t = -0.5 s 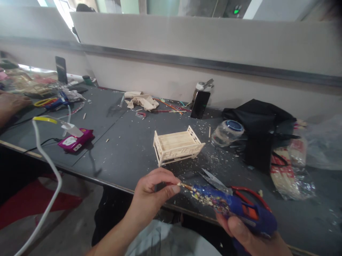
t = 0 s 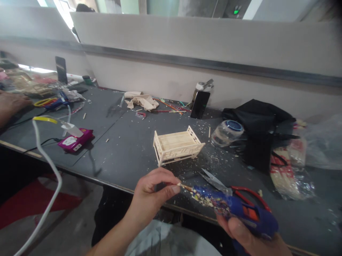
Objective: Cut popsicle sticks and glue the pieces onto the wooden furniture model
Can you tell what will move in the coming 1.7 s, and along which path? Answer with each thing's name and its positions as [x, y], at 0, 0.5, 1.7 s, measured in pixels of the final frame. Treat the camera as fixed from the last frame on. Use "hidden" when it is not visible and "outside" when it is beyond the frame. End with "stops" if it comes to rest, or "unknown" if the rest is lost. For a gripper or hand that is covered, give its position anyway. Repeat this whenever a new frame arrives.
blue hot glue gun: hidden [293, 185] [233, 127]

